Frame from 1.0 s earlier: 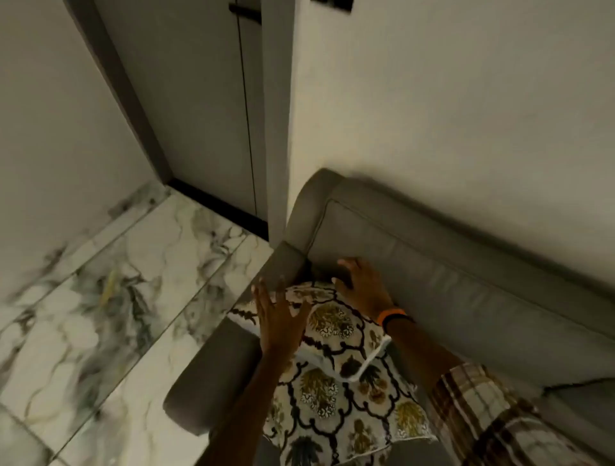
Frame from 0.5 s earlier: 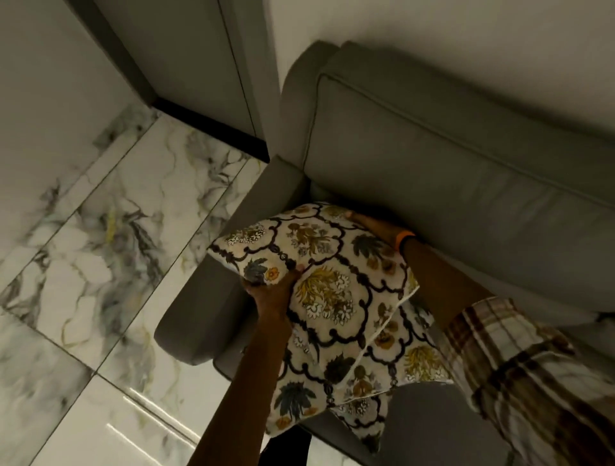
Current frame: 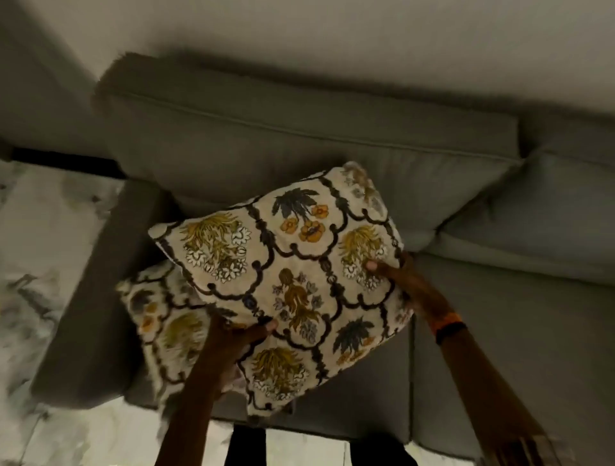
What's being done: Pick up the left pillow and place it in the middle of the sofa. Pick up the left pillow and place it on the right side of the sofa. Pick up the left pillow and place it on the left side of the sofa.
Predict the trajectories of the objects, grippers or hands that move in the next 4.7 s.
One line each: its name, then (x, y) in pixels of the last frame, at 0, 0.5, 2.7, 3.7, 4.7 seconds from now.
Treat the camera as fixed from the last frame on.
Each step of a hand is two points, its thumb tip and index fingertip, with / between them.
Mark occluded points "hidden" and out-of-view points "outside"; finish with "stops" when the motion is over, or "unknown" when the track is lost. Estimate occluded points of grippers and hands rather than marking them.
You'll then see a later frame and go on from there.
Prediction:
floral patterned pillow: (293, 283) (451, 264) (406, 261) stops
floral patterned pillow: (171, 331) (171, 331) (569, 309) outside outside
floral patterned pillow: hidden (331, 305) (331, 305) (331, 305) (225, 287)
left hand: (281, 326)/(256, 292) (418, 288)/(399, 253) outside/(560, 291) (557, 348)/(524, 316) (203, 282)/(185, 269)
right hand: (363, 264)/(372, 244) (470, 305)/(481, 273) outside (574, 349)/(576, 347) (270, 285)/(288, 277)

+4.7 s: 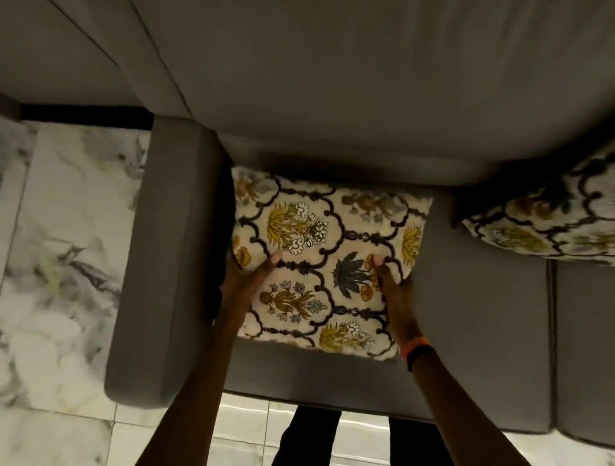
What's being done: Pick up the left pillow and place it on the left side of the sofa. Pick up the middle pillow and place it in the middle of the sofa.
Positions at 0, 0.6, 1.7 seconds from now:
floral patterned pillow: (557, 216) (557, 216) outside
floral patterned pillow: (322, 264) (287, 175) (468, 200)
left hand: (284, 258)/(250, 238) (266, 213)/(214, 191) (595, 247)/(612, 191)
right hand: (378, 255)/(393, 239) (325, 210)/(359, 180) outside

